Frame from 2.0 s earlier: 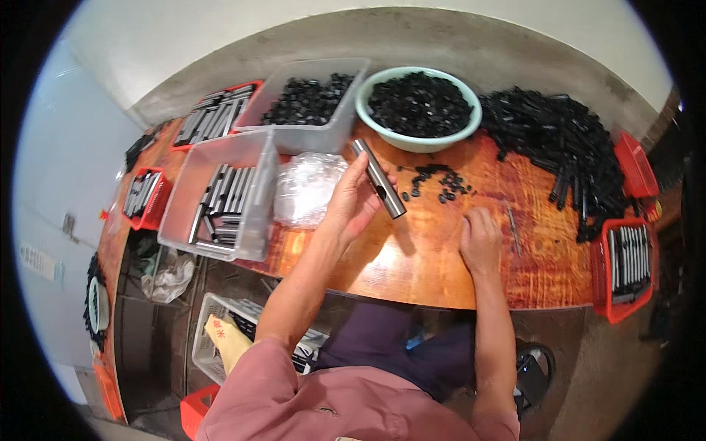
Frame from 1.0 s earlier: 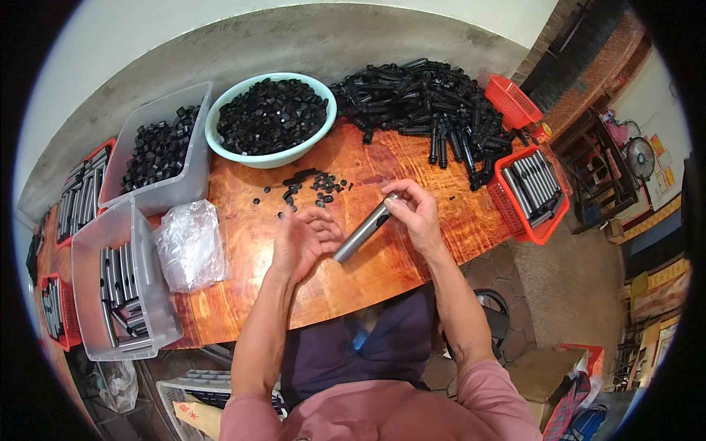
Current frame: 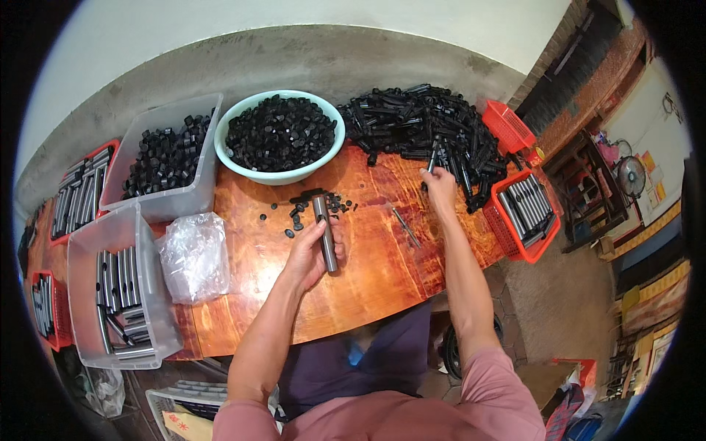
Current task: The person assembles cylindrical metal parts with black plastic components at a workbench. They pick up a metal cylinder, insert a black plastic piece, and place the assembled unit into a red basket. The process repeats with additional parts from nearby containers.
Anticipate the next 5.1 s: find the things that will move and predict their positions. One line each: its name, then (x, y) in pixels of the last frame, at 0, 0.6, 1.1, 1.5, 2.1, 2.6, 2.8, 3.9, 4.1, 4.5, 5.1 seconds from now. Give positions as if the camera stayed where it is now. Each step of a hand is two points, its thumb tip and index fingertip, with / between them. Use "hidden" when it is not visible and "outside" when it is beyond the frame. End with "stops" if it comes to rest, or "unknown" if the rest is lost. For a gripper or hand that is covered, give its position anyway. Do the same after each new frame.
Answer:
metal tube with side hole: (325, 234) (312, 227) (298, 223) (298, 221) (308, 224) (331, 211) (336, 204) (324, 208) (327, 207) stops
long black plastic insert: (430, 168) (336, 265) (330, 276) (327, 277) (329, 277) (342, 271) (341, 269) (329, 276) stops
left hand: (322, 221)/(333, 222) (300, 215)/(319, 210) (280, 213)/(300, 205) (282, 213)/(303, 204) (294, 215)/(315, 205) (334, 231)/(344, 217) (356, 251)/(353, 221) (327, 227)/(345, 226) (328, 228)/(346, 224) stops
right hand: (421, 173)/(425, 178) (350, 285)/(351, 279) (348, 293)/(350, 285) (346, 290)/(349, 283) (343, 286)/(347, 280) (350, 278)/(353, 274) (350, 273)/(355, 269) (360, 287)/(347, 281) (364, 286)/(344, 282) (364, 283)/(342, 280) (357, 284)/(339, 281)

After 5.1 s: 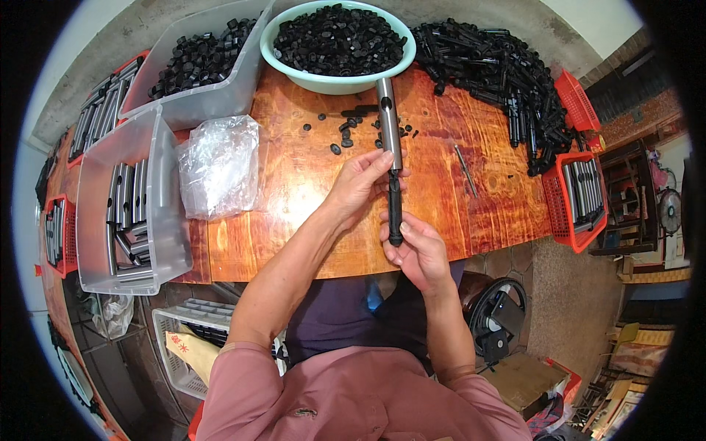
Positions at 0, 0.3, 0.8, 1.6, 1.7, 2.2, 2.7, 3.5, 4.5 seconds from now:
metal tube with side hole: (389, 125) (395, 121) (395, 121) (399, 118) (397, 117) (434, 144) (441, 142) stops
long black plastic insert: (395, 206) (398, 203) (391, 202) (377, 195) (375, 194) (392, 210) (392, 204) stops
left hand: (390, 153)/(403, 155) (398, 163)/(407, 154) (402, 169)/(406, 150) (382, 147)/(403, 151) (381, 146)/(402, 151) (410, 180)/(421, 179) (414, 184)/(418, 177) (413, 177)/(422, 176) (409, 176)/(413, 192)
right hand: (405, 222)/(384, 214) (406, 217)/(387, 210) (509, 358)/(482, 350) outside/(478, 439) outside/(488, 438) (439, 140)/(432, 139) (445, 137)/(441, 136) (444, 134)/(440, 133) (440, 138)/(435, 136)

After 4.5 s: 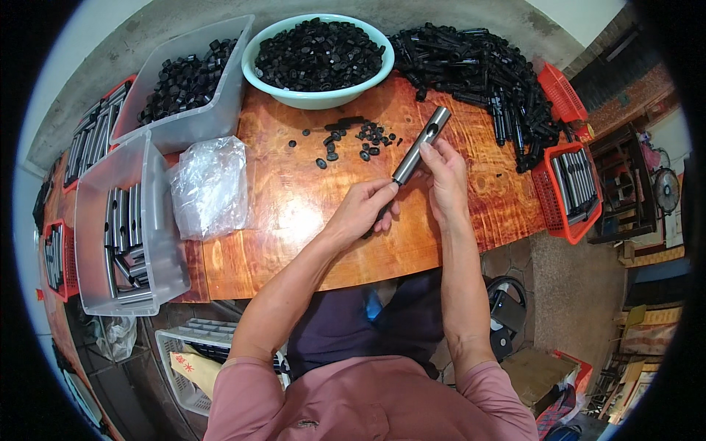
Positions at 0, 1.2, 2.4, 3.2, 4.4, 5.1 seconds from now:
metal tube with side hole: (421, 146) (419, 146) (326, 181) (373, 221) (354, 215) (370, 231)
long black plastic insert: (382, 212) (381, 210) (367, 238) (395, 273) (399, 251) (404, 278)
left hand: (395, 184)/(400, 200) (393, 186)/(401, 187) (312, 143)/(331, 148) (378, 181)/(377, 191) (327, 181)/(346, 187) (349, 193)/(368, 201)
right hand: (423, 144)/(418, 143) (418, 147)/(416, 141) (366, 248)/(354, 238) (436, 239)/(417, 210) (389, 255)/(404, 236) (439, 235)/(416, 218)

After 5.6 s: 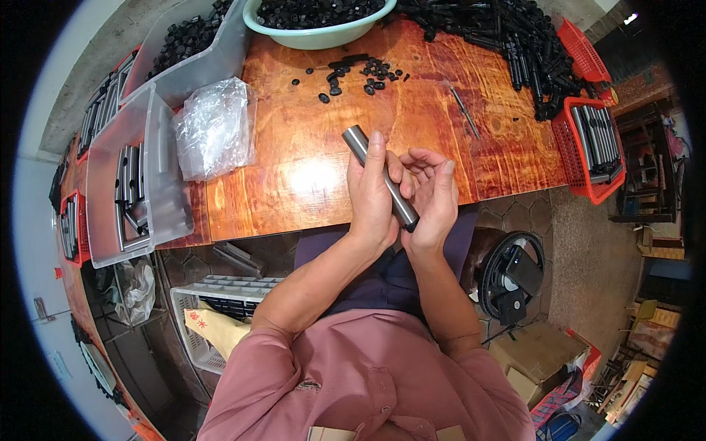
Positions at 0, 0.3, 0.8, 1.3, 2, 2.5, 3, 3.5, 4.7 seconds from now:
metal tube with side hole: (381, 178) (382, 180) (374, 153) (382, 166) (383, 168) (396, 178) (395, 168) (397, 152) (386, 153)
left hand: (373, 135)/(384, 146) (369, 138)/(387, 146) (347, 129)/(386, 127) (354, 134)/(387, 131) (357, 137)/(388, 133) (373, 162)/(408, 166) (387, 153)/(408, 153) (385, 132)/(405, 129) (219, 61)/(217, 64)
right hand: (454, 161)/(416, 150) (459, 166)/(420, 152) (386, 167)/(402, 144) (381, 192)/(401, 161) (378, 190)/(400, 164) (383, 192)/(407, 171) (375, 175)/(394, 155) (376, 169)/(390, 155) (370, 168)/(386, 153)

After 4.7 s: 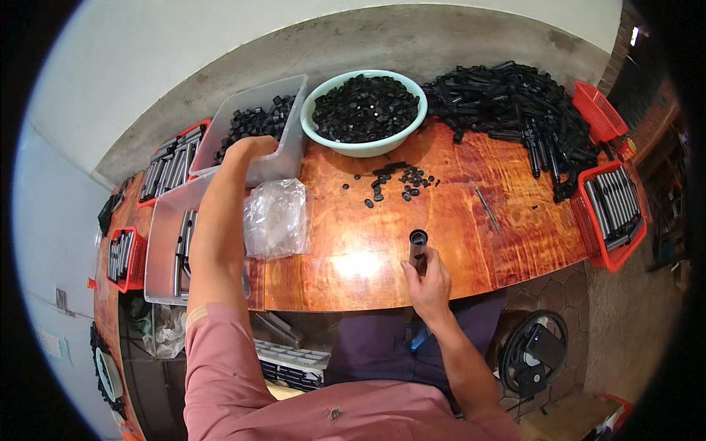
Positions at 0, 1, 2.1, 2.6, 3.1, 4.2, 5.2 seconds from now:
metal tube with side hole: (418, 250) (411, 256) (414, 259) (417, 258) (417, 262) (410, 257) (413, 266)
round black plastic end cap: hidden (378, 205) (414, 239) (408, 231) (404, 239) (392, 232) (412, 261)
left hand: (279, 156)/(277, 157) (381, 219)/(381, 194) (401, 233)/(421, 226) (406, 221)/(428, 223) (398, 221)/(415, 222) (388, 220)/(402, 220) (425, 271)/(427, 239)

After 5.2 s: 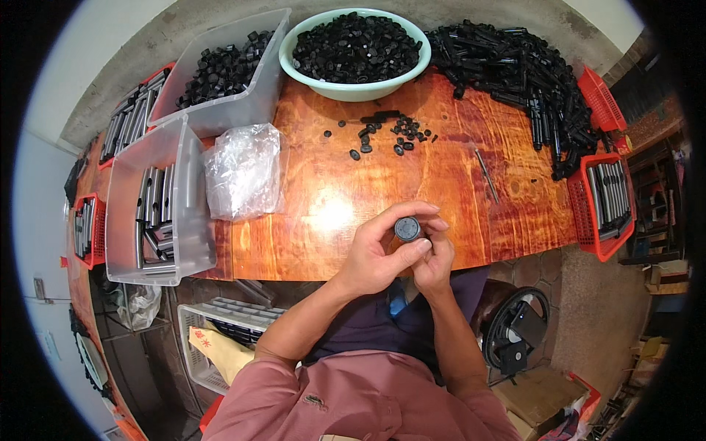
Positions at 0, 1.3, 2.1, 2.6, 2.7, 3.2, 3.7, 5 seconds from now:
metal tube with side hole: (408, 234) (433, 262) (425, 249) (429, 264) (431, 265) (437, 249) hidden (419, 212)
round black plastic end cap: (407, 228) (433, 259) (425, 245) (429, 261) (431, 260) (444, 240) hidden (416, 186)
left hand: (426, 245)/(430, 206) (467, 255)/(444, 269) (468, 246)/(446, 249) (470, 255)/(443, 266) (470, 261)/(442, 271) (449, 226)/(449, 244) (451, 242)/(433, 260) (407, 179)/(441, 187)
right hand: (403, 243)/(413, 218) (396, 249)/(404, 241) (397, 251)/(402, 230) (398, 252)/(403, 236) (396, 253)/(402, 239) (401, 239)/(411, 231) (397, 250)/(403, 230) (411, 238)/(411, 223)

